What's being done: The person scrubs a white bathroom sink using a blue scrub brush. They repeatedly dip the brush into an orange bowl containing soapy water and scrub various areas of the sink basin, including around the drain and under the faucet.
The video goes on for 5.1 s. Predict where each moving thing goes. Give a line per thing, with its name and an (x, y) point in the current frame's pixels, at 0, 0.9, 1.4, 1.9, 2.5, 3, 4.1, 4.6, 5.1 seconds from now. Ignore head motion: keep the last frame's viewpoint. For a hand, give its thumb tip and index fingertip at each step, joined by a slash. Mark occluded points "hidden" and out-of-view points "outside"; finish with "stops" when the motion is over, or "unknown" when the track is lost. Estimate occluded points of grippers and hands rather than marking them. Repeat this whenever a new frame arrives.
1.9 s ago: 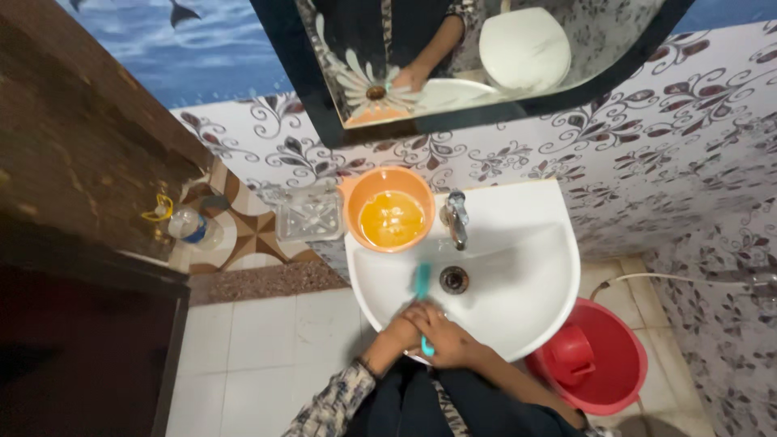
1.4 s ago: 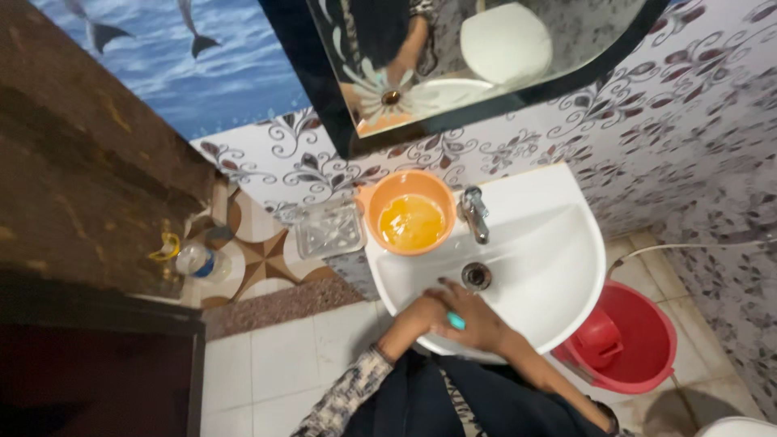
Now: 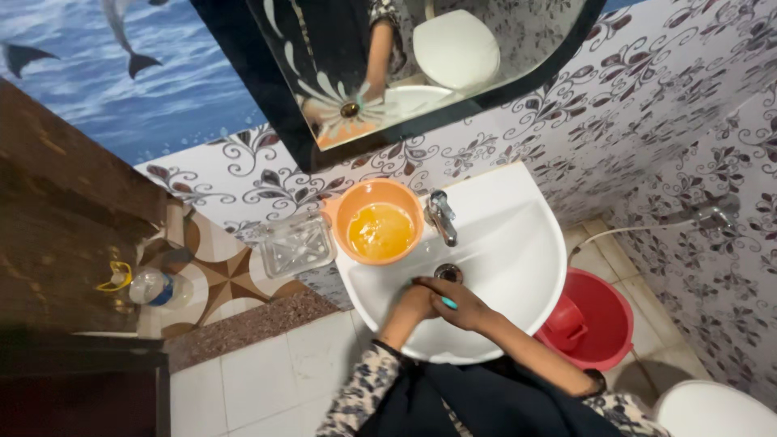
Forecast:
turquoise blue scrub brush: (442, 299) (419, 287) (455, 257) (425, 264) (431, 268) (434, 267) (462, 271) (451, 272) (431, 275)
left hand: (443, 301)/(440, 292) (432, 306)/(430, 296) (407, 290)/(398, 268) (410, 284)/(403, 266) (408, 285)/(402, 267) (404, 281)/(400, 266) (408, 292)/(403, 277) stops
right hand: (427, 295)/(411, 275) (418, 329)/(425, 305) (472, 275)/(471, 263) (458, 268)/(449, 268) (463, 278)/(452, 275) (455, 271)/(451, 272) (478, 284)/(477, 281) (477, 286)/(470, 285) (455, 290)/(442, 284)

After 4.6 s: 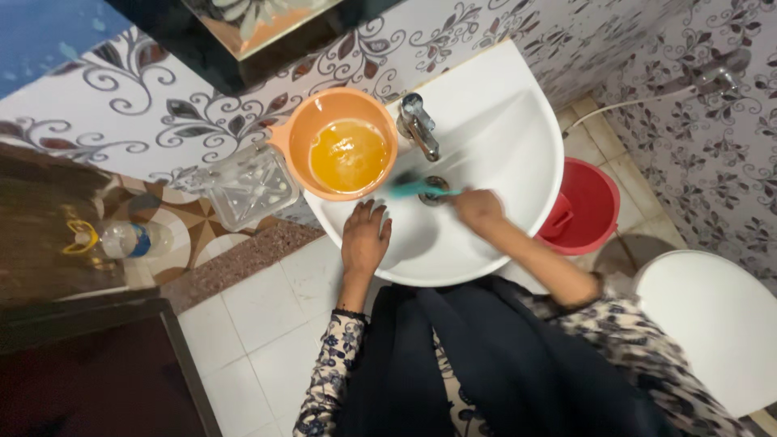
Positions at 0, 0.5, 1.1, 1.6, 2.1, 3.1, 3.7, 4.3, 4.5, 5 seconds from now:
turquoise blue scrub brush: (431, 191) (410, 199) (413, 190) (409, 203) (404, 218) (428, 238) (420, 261) (412, 260) (438, 224) (440, 258)
left hand: (388, 223)/(381, 207) (386, 221)/(379, 206) (387, 220)/(381, 208) (389, 221)/(383, 209) (406, 238)/(398, 207) (423, 244)/(419, 229) (384, 224)/(383, 203) (388, 220)/(386, 205) (393, 224)/(387, 209) (399, 228)/(393, 213)
right hand: (460, 202)/(453, 201) (437, 211)/(423, 206) (454, 198)/(443, 191) (443, 201)/(445, 203) (429, 232)/(425, 219) (441, 262)/(438, 254) (444, 287)/(444, 281) (434, 285)/(428, 274) (441, 247)/(441, 238) (463, 273)/(457, 270)

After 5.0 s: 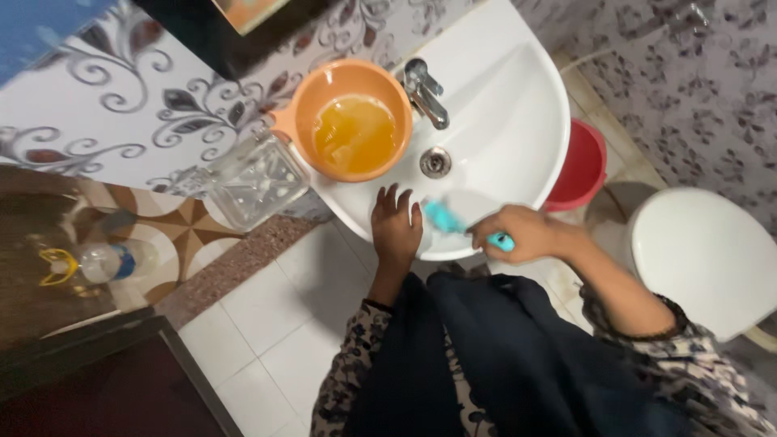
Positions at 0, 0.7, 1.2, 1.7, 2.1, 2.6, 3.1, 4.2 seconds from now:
turquoise blue scrub brush: (466, 229) (470, 193) (477, 184) (486, 187) (428, 200) (454, 208) (463, 203) (492, 162)
left hand: (416, 206)/(408, 192) (411, 207)/(404, 196) (414, 206)/(402, 192) (406, 201)/(396, 185) (399, 192)/(386, 183) (387, 185)/(374, 181) (390, 194)/(375, 184) (400, 194)/(372, 172)
right hand: (492, 242)/(484, 239) (490, 216)/(482, 213) (477, 224)/(476, 216) (468, 227)/(474, 223) (420, 229)/(423, 225) (439, 239)/(453, 233) (476, 222)/(468, 218) (489, 189)/(483, 181)

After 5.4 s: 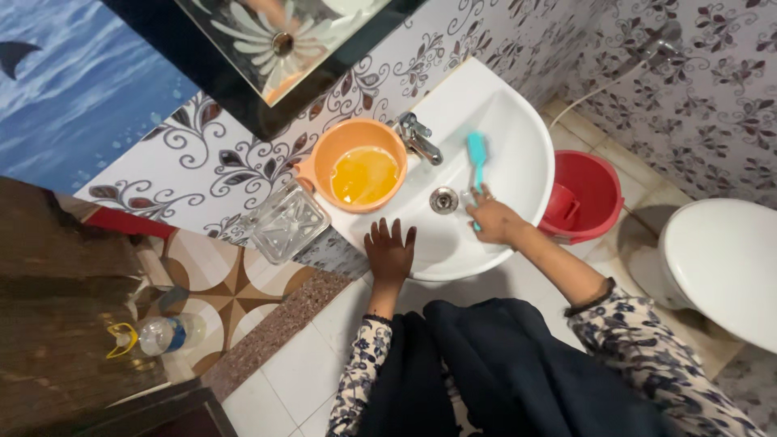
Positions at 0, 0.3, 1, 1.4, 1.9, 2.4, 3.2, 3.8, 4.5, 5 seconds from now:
turquoise blue scrub brush: (478, 181) (452, 216) (458, 244) (437, 255) (478, 226) (432, 217) (431, 239) (488, 158) (392, 153) (503, 110)
left hand: (413, 231)/(395, 220) (412, 230)/(396, 228) (413, 237)/(391, 233) (414, 237)/(397, 228) (412, 238)/(396, 233) (398, 226)/(383, 217) (403, 236)/(393, 223) (407, 238)/(374, 211) (414, 239)/(384, 207) (411, 241)/(391, 223)
right hand: (473, 222)/(470, 208) (471, 247)/(463, 241) (486, 251)/(485, 252) (454, 271)/(449, 263) (435, 247)/(444, 246) (419, 244)/(427, 238) (453, 252)/(454, 249) (569, 164)/(554, 176) (432, 161)/(411, 162) (526, 125)/(513, 122)

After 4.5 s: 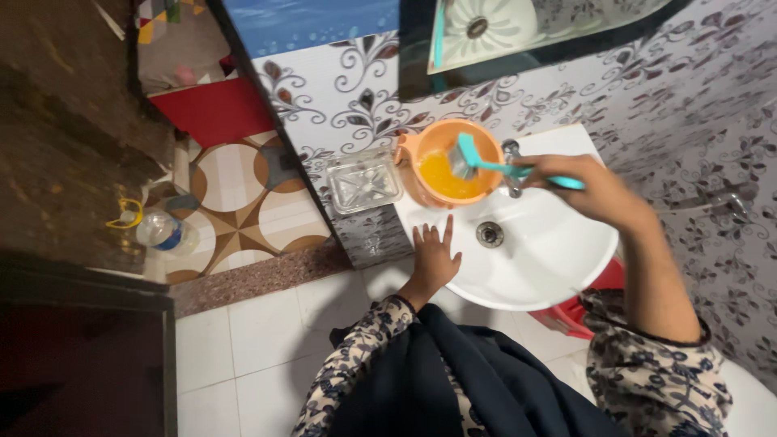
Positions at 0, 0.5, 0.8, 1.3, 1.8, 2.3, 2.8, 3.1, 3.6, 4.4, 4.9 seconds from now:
turquoise blue scrub brush: (515, 170) (603, 179) (607, 178) (571, 177) (569, 210) (605, 186) (565, 169) (582, 180) (534, 240) (522, 269) (512, 260)
left hand: (460, 255)/(448, 215) (452, 256)/(440, 233) (453, 258)/(440, 237) (483, 271)/(478, 249) (486, 269)/(487, 247) (486, 277)/(488, 255) (484, 271)/(485, 250) (485, 267)/(483, 247) (487, 271)/(483, 251) (487, 262)/(482, 249) (461, 269)/(466, 248)
right hand: (546, 192)/(530, 184) (617, 200)/(607, 193) (630, 208)/(604, 191) (605, 205)/(582, 191) (598, 253)/(571, 230) (599, 224)/(593, 201) (582, 200)/(565, 185) (586, 210)/(578, 192) (550, 292)/(540, 272) (524, 301)/(515, 288) (526, 283)/(511, 271)

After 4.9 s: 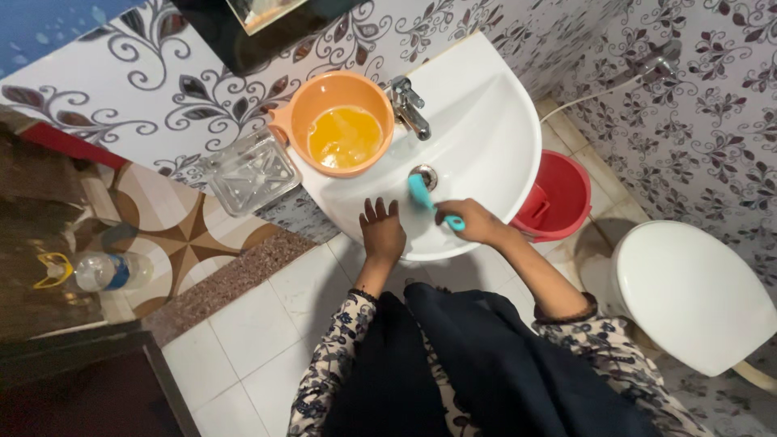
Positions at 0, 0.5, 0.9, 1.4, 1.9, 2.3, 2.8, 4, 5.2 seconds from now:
turquoise blue scrub brush: (433, 206) (440, 215) (459, 185) (492, 184) (498, 163) (494, 136) (496, 145) (407, 194) (414, 224)
left hand: (394, 226)/(393, 204) (395, 227)/(394, 209) (414, 225)/(413, 210) (417, 218)/(408, 204) (421, 214)/(413, 200) (427, 217)/(418, 204) (425, 214)/(418, 202) (420, 213)/(414, 194) (430, 223)/(426, 203)
right hand: (453, 225)/(435, 217) (451, 239)/(441, 232) (466, 219)/(457, 214) (498, 203)/(484, 194) (475, 178)/(478, 179) (477, 183)/(480, 185) (501, 189)/(487, 175) (438, 195)/(426, 199) (425, 220)/(417, 220)

